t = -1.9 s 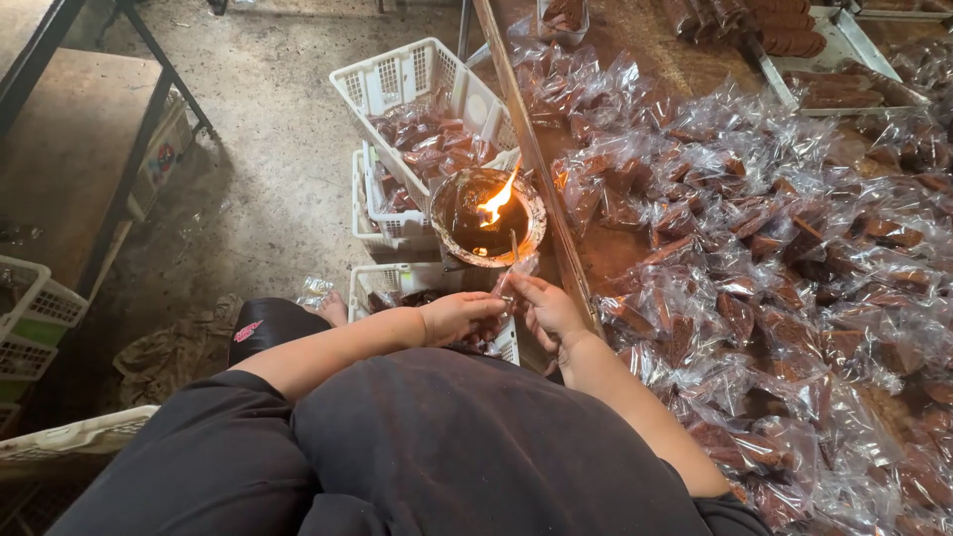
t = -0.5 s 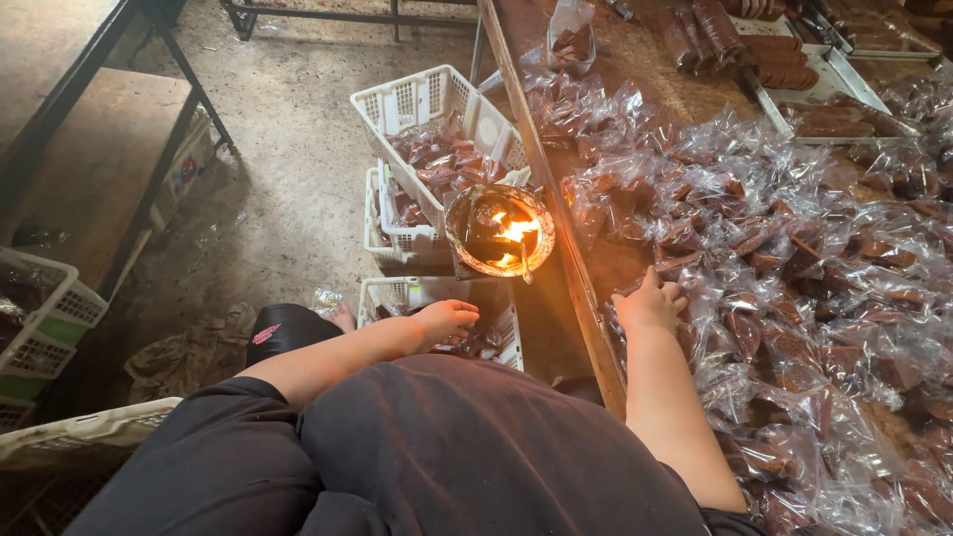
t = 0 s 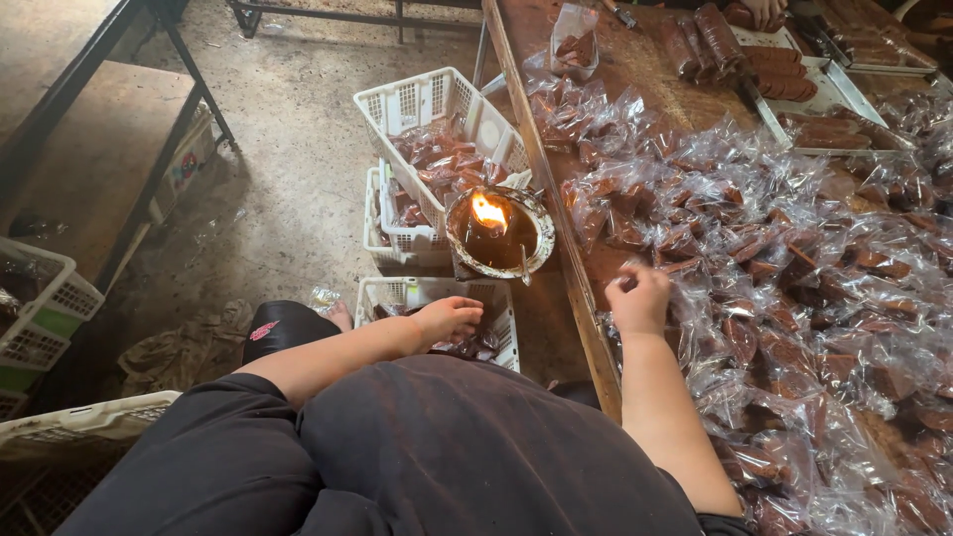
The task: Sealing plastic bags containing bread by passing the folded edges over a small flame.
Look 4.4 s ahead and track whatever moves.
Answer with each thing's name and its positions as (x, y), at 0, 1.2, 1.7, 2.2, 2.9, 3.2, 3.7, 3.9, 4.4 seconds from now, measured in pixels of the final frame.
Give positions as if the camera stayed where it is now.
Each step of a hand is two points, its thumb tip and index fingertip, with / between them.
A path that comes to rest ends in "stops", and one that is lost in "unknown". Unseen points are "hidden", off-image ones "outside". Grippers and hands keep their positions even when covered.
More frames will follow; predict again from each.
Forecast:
clear plastic bag of brown bread: (625, 283) (501, 311) (500, 315) (509, 309) (491, 262) (513, 303) (482, 323) hidden hidden
clear plastic bag of brown bread: hidden (623, 322) (623, 322) (623, 322) (623, 322) (623, 322) (618, 319) (616, 318) (592, 266)
left hand: (483, 312)/(480, 306) (498, 317)/(496, 305) (483, 311)/(488, 296) (510, 347)/(500, 337) (490, 268)/(499, 286) (513, 325)/(509, 323) (494, 308)/(479, 304) (478, 299)/(458, 295) (495, 307)/(488, 279)
right hand: (615, 288)/(622, 275) (513, 311)/(539, 270) (516, 303)/(516, 312) (500, 303)/(498, 296) (557, 277)/(551, 271) (518, 292)/(518, 293) (563, 290)/(565, 288) (621, 327)/(614, 306) (589, 266)/(600, 261)

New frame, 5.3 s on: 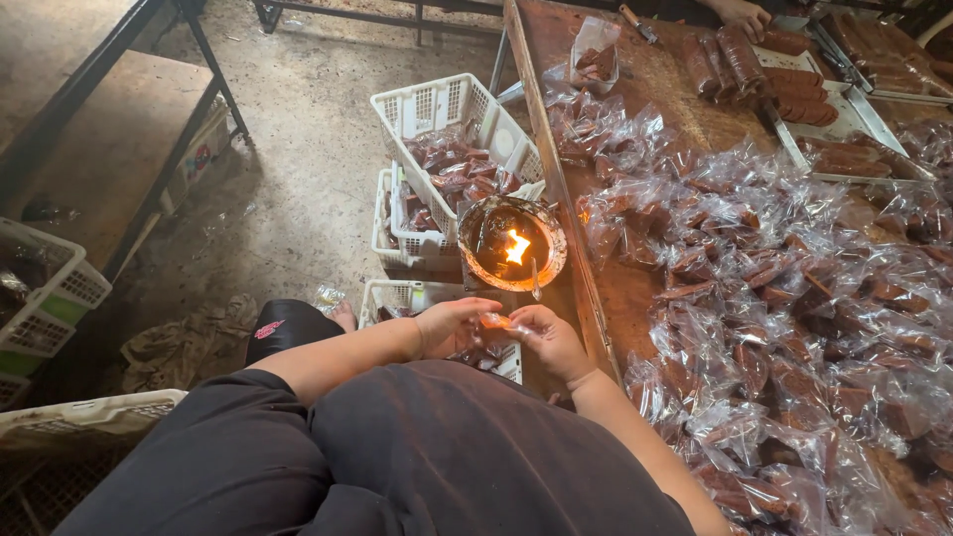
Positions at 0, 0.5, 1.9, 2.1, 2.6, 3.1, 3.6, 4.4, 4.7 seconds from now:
clear plastic bag of brown bread: (496, 323) (514, 313) (500, 314) (499, 318) (512, 320) (506, 326) (514, 304) (528, 319) (507, 333)
left hand: (490, 305)/(498, 304) (509, 329)/(503, 288) (498, 318)/(496, 298) (500, 310)/(498, 315) (498, 316)/(491, 319) (507, 360)/(502, 330) (508, 321)/(502, 330) (519, 344)/(519, 328) (520, 336)/(516, 307)
right hand: (508, 334)/(511, 324) (521, 319)/(528, 297) (511, 319)/(511, 319) (524, 316)/(515, 300) (517, 314)/(520, 298) (545, 302)/(547, 308) (593, 293)/(583, 287) (541, 302)/(538, 307) (515, 327)/(519, 336)

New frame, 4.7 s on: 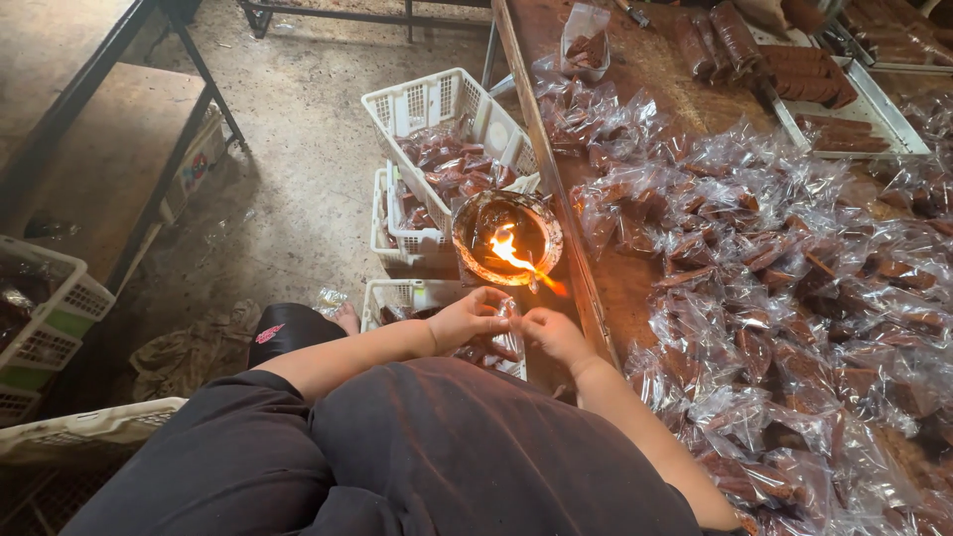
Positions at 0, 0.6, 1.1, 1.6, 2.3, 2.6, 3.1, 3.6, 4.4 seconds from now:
clear plastic bag of brown bread: hidden (635, 310) (530, 302) (502, 309) (494, 316) (491, 320) (500, 324) (504, 322) (490, 275)
left hand: (516, 330)/(512, 301) (487, 320)/(482, 312) (505, 320)/(505, 286) (492, 312)/(493, 296) (491, 289)/(501, 291) (491, 300)/(499, 306) (498, 315)/(493, 315) (504, 348)/(502, 321) (490, 273)/(500, 297)
right hand: (512, 321)/(516, 330) (626, 304)/(640, 298) (524, 299)/(534, 283) (524, 314)/(526, 309) (523, 306)/(520, 307) (509, 319)/(499, 302) (523, 307)/(518, 289) (526, 301)/(527, 311) (564, 284)/(563, 276)

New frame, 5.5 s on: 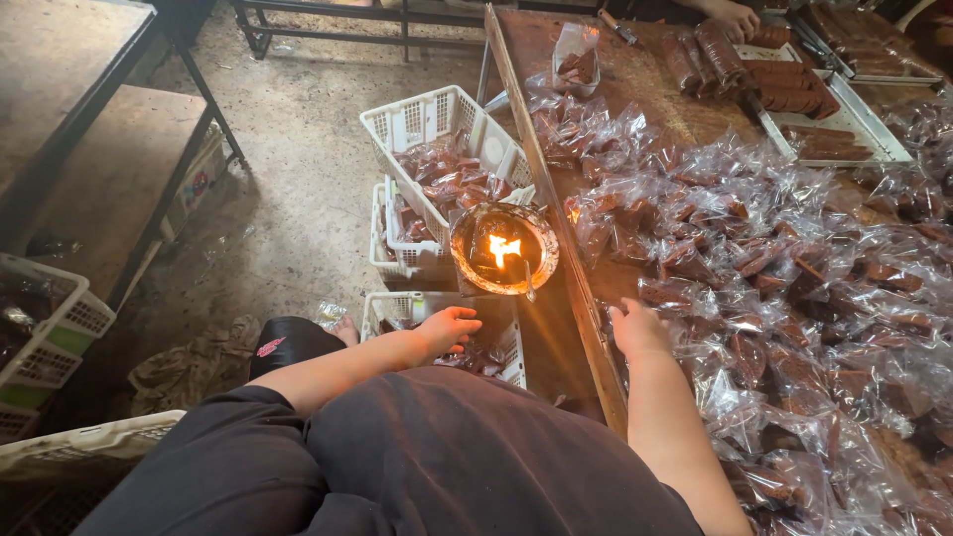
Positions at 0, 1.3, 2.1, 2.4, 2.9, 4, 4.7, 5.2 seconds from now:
clear plastic bag of brown bread: (618, 319) (507, 316) (498, 309) (500, 314) (501, 317) (484, 320) (477, 318) (470, 331)
left hand: (479, 321)/(471, 314) (496, 317)/(487, 311) (488, 325)/(487, 293) (493, 324)/(490, 296) (487, 317)/(485, 305) (485, 333)/(485, 313) (474, 336)/(472, 314) (476, 335)/(474, 324)
right hand: (610, 308)/(623, 302) (515, 331)/(508, 325) (526, 321)/(524, 321) (511, 328)/(513, 316) (516, 322)/(521, 320) (494, 334)/(503, 307) (486, 330)/(507, 296) (493, 322)/(486, 320)

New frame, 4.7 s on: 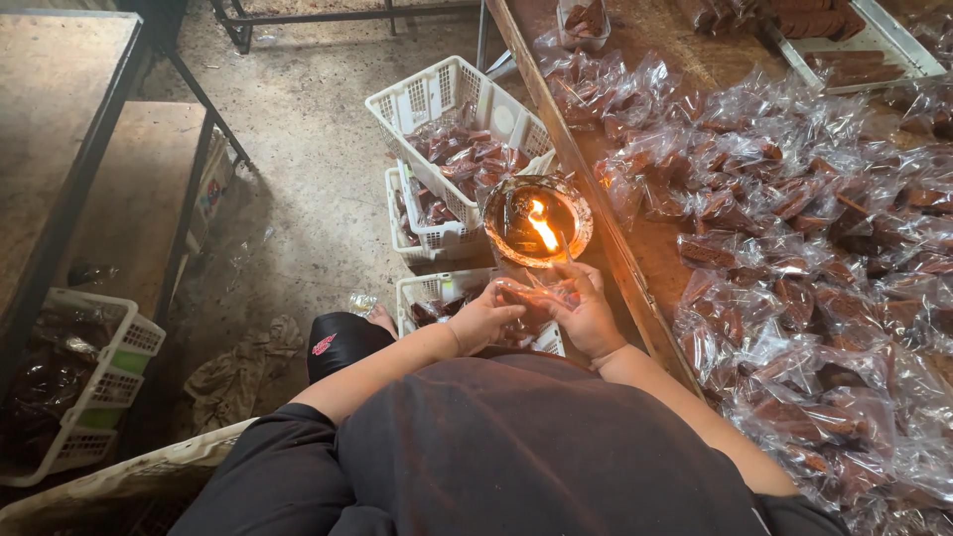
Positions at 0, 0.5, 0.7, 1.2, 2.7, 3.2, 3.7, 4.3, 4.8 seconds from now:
clear plastic bag of brown bread: (527, 293) (522, 307) (521, 302) (504, 282) (527, 297) (531, 297) (549, 278) (530, 285) (507, 295)
left hand: (527, 311)/(521, 290) (529, 310)/(524, 299) (526, 293)/(525, 288) (507, 289)/(492, 278) (533, 328)/(518, 313) (543, 312)/(538, 267) (488, 268)/(489, 244) (510, 296)/(521, 318) (508, 285)/(492, 271)
right hand: (537, 304)/(553, 268) (543, 295)/(536, 294) (525, 320)/(534, 288) (646, 251)/(642, 250) (585, 256)/(576, 258) (531, 305)/(527, 309) (554, 269)/(557, 277) (536, 258)/(538, 275) (577, 267)/(581, 271)

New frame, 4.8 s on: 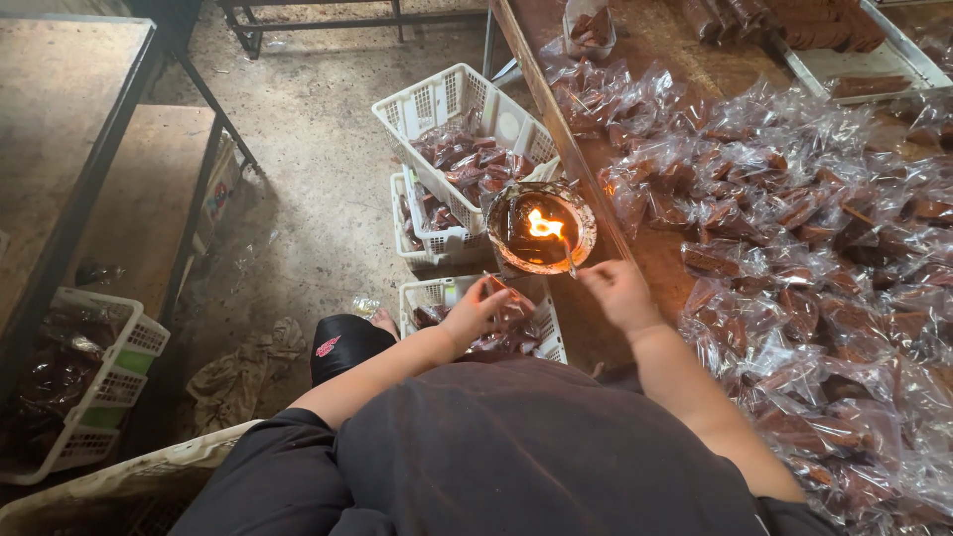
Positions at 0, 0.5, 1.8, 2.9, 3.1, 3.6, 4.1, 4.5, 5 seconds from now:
clear plastic bag of brown bread: hidden (688, 295) (531, 272) (546, 312) (542, 297) (537, 268) (557, 284) (541, 323) hidden
left hand: (509, 291)/(494, 277) (475, 295)/(470, 293) (527, 290)/(520, 272) (550, 344)/(538, 307) (547, 330)/(527, 321) (548, 283)/(538, 298) (562, 310)/(550, 316) (542, 314)/(537, 290) (517, 308)/(509, 299)
right hand: (577, 273)/(582, 277) (669, 296)/(682, 281) (610, 245)/(604, 253) (555, 294)/(552, 295) (572, 275)/(568, 267) (600, 257)/(593, 248) (563, 275)/(558, 272) (543, 310)/(548, 318) (662, 272)/(676, 255)

